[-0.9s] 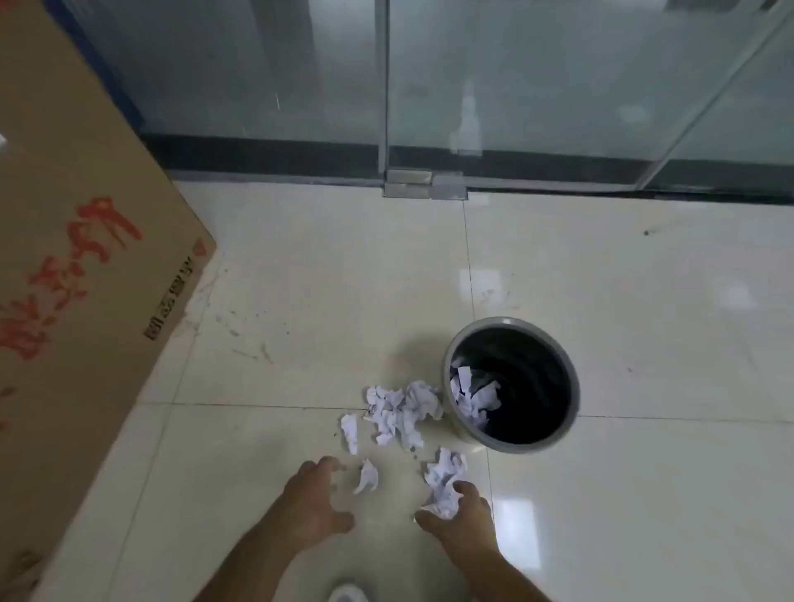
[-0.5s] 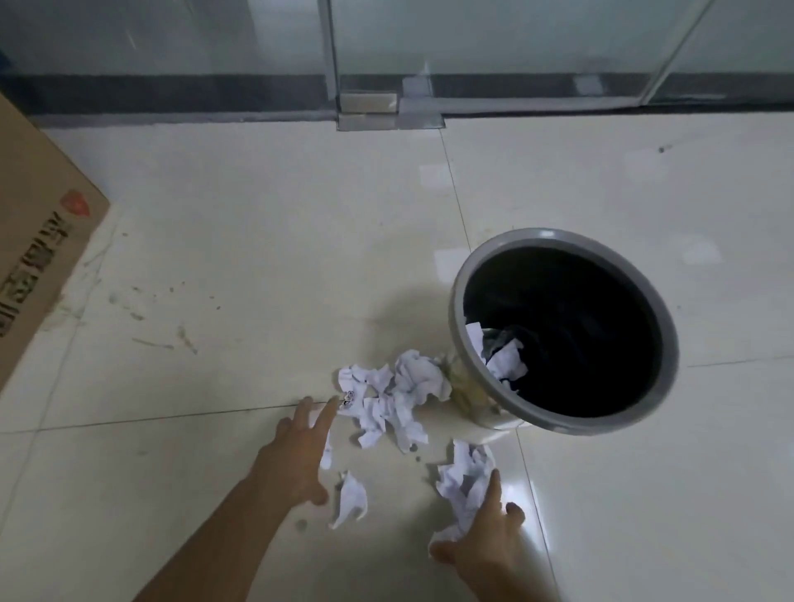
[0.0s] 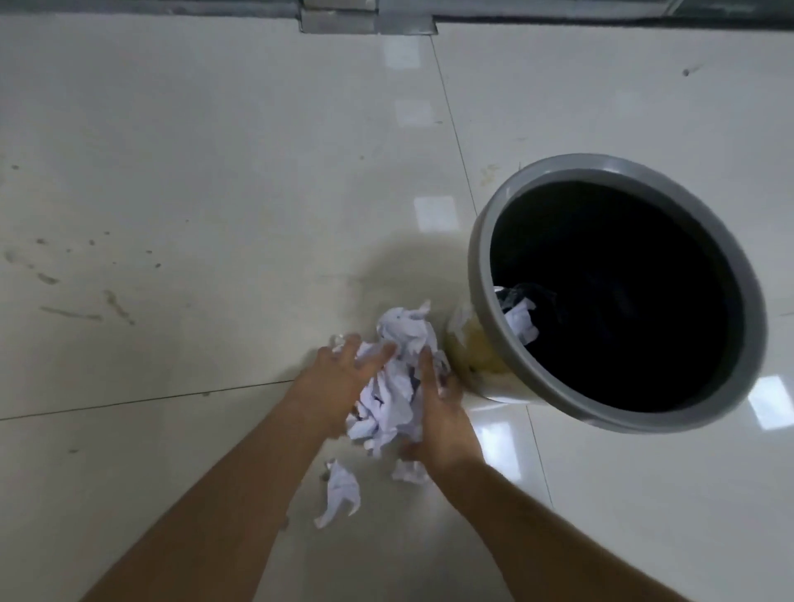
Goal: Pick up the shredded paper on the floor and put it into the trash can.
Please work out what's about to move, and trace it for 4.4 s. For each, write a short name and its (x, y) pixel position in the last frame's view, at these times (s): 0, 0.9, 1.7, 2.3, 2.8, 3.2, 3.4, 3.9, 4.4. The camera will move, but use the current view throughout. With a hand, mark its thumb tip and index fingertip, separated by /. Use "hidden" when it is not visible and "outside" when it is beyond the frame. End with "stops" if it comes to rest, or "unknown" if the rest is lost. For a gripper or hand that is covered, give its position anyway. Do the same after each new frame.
bunch of shredded white paper: (391, 379) (320, 328) (627, 246) (531, 324) stops
white paper scrap: (339, 493) (339, 493) (339, 493) (339, 493) (339, 493) (338, 492) (357, 499) (327, 258) (713, 169)
white paper scrap: (411, 470) (411, 470) (411, 470) (411, 470) (411, 470) (403, 480) (370, 506) (341, 270) (691, 203)
small crumpled paper scrap: hidden hidden (348, 308) (348, 308) (331, 285) hidden hidden hidden hidden
left hand: (343, 418)/(383, 343) (316, 368)/(313, 347) (642, 294)/(662, 243) (355, 271)/(346, 230) (353, 357)/(357, 294) (320, 514)/(323, 435) (353, 509)/(342, 474) (341, 281)/(309, 271) (666, 226)/(666, 191)
right hand: (389, 443)/(423, 349) (328, 370)/(331, 306) (733, 303)/(752, 219) (410, 387)/(380, 337) (436, 504)/(423, 419) (402, 529)/(404, 438) (370, 526)/(370, 467) (338, 309)/(345, 271) (650, 254)/(700, 197)

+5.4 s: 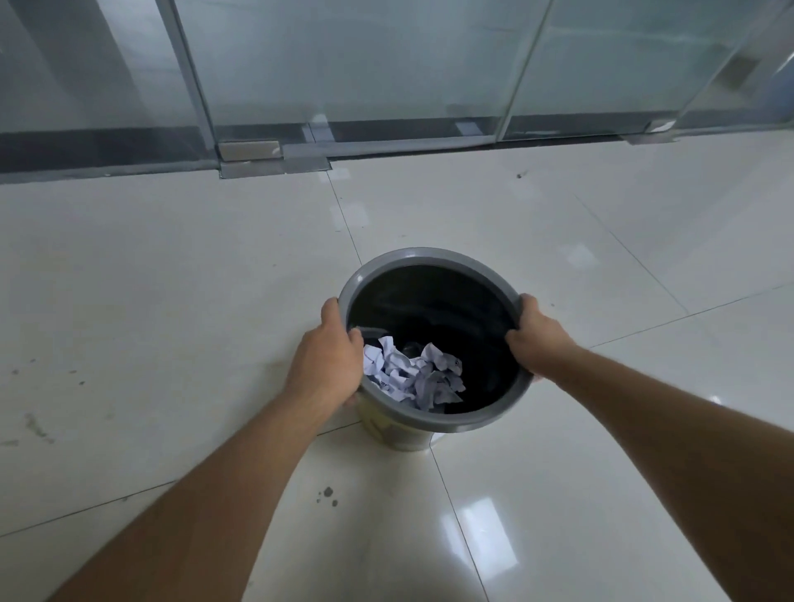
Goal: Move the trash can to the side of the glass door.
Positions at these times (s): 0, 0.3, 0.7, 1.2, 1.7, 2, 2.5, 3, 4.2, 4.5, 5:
yellow trash can with gray rim: (429, 348) (421, 323) hidden hidden hidden hidden hidden hidden hidden hidden outside
bunch of shredded white paper: (412, 375) (388, 373) hidden hidden hidden hidden hidden hidden hidden outside outside
left hand: (353, 324)/(345, 304) (309, 292)/(306, 263) unknown
right hand: (519, 333)/(516, 309) (534, 316)/(519, 290) unknown

